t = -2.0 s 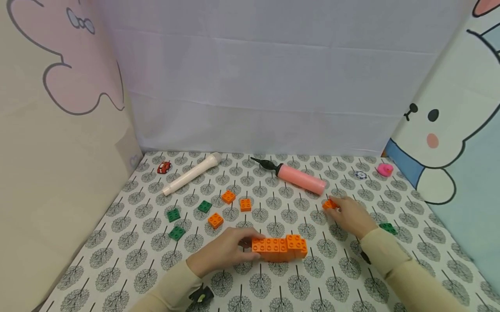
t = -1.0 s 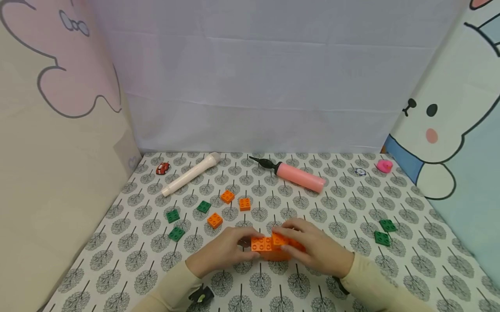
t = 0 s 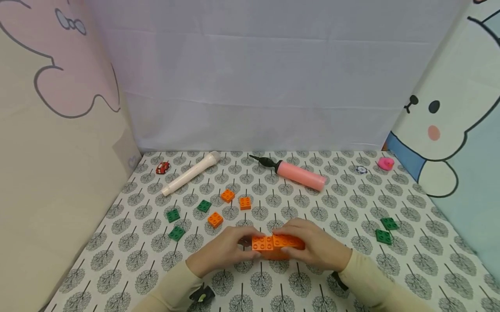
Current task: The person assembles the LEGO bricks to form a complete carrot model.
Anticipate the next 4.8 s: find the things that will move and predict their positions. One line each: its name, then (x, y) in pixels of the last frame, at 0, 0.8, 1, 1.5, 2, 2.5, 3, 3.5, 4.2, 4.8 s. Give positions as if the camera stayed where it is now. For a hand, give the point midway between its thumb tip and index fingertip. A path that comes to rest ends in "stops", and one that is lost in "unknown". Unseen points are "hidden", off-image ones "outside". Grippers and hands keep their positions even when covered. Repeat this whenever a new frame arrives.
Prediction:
orange square LEGO brick: (216, 220) (216, 220) (216, 220) (218, 219) (227, 219) (259, 233) (267, 239) stops
left hand: (263, 246) (262, 247) (264, 246) (221, 215) (230, 218) (263, 233) (270, 240) (270, 241) (270, 242) (251, 203)
right hand: (276, 241) (285, 242) (291, 242) stops

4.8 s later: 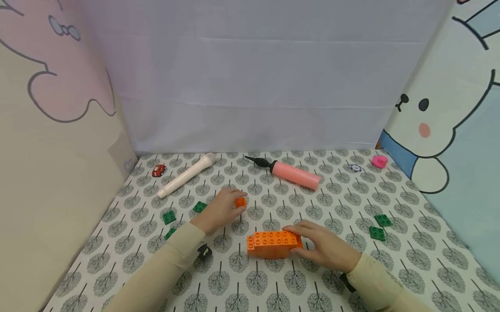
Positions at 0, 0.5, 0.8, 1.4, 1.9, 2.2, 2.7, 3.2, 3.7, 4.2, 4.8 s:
orange square LEGO brick: (241, 203) (241, 204) (258, 208) (284, 233) stops
left hand: (246, 203) (243, 206) (260, 208) (284, 233) (284, 234) (283, 234) (284, 235) (282, 229) (231, 193) (225, 195) (236, 197)

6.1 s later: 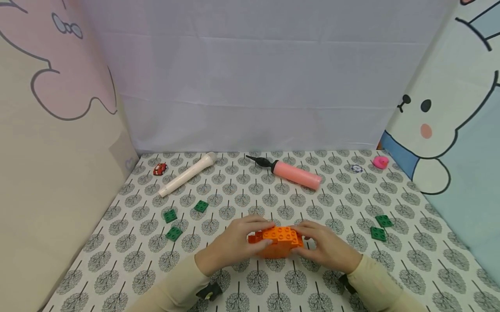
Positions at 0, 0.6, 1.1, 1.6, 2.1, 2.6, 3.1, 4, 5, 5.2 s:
green square LEGO plate: (174, 234) (174, 234) (174, 234) (174, 233) (173, 233) (186, 228) (230, 223) (263, 232) stops
left hand: (273, 233) (273, 235) (271, 236) (203, 230) (175, 234) (187, 228) (232, 224) (264, 233) (232, 223) (200, 215)

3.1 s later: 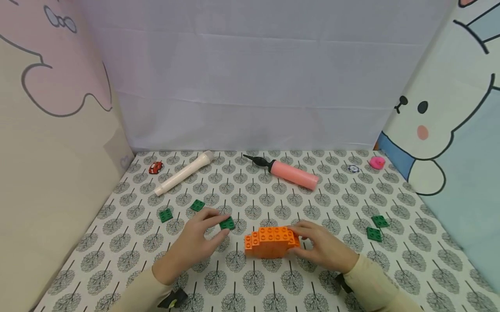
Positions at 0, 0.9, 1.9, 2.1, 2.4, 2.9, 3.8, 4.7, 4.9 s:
green square LEGO plate: (227, 224) (259, 233) stops
green square LEGO plate: (166, 215) (166, 215) (166, 215) (166, 215) (166, 216) (165, 214) (240, 205) (274, 230) (274, 231)
left hand: (228, 224) (260, 234) (229, 223) (196, 215) (171, 215) (168, 216) (242, 207) (276, 231) (276, 232)

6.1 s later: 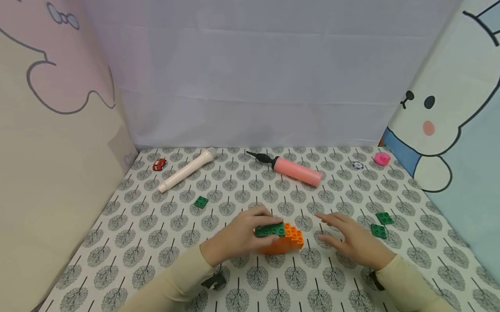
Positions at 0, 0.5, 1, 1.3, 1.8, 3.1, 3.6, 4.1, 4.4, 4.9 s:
green square LEGO plate: (378, 231) (377, 231) (381, 233) (382, 234) (367, 227) (292, 228) stops
left hand: (279, 230) (278, 229) (278, 229) (275, 229) (266, 229) stops
right hand: (316, 226) (370, 232) (378, 236) (377, 237) (363, 230) (291, 231) (290, 230) (304, 219) (340, 211) (374, 220)

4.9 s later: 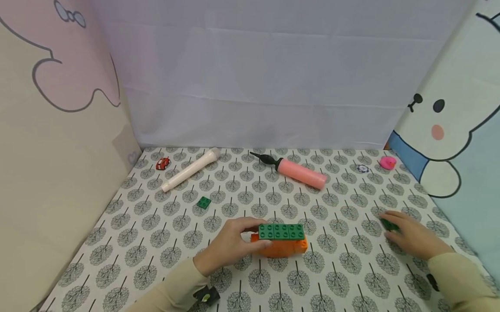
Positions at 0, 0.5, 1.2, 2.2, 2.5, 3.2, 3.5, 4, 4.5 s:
green square LEGO plate: (389, 224) (395, 227) (338, 219) (306, 232) stops
left hand: (271, 235) (271, 235) (271, 234) (271, 235) (271, 235) (265, 235) (234, 212) (203, 200) (206, 203)
right hand: (379, 225) (388, 225) (334, 217) (298, 230) stops

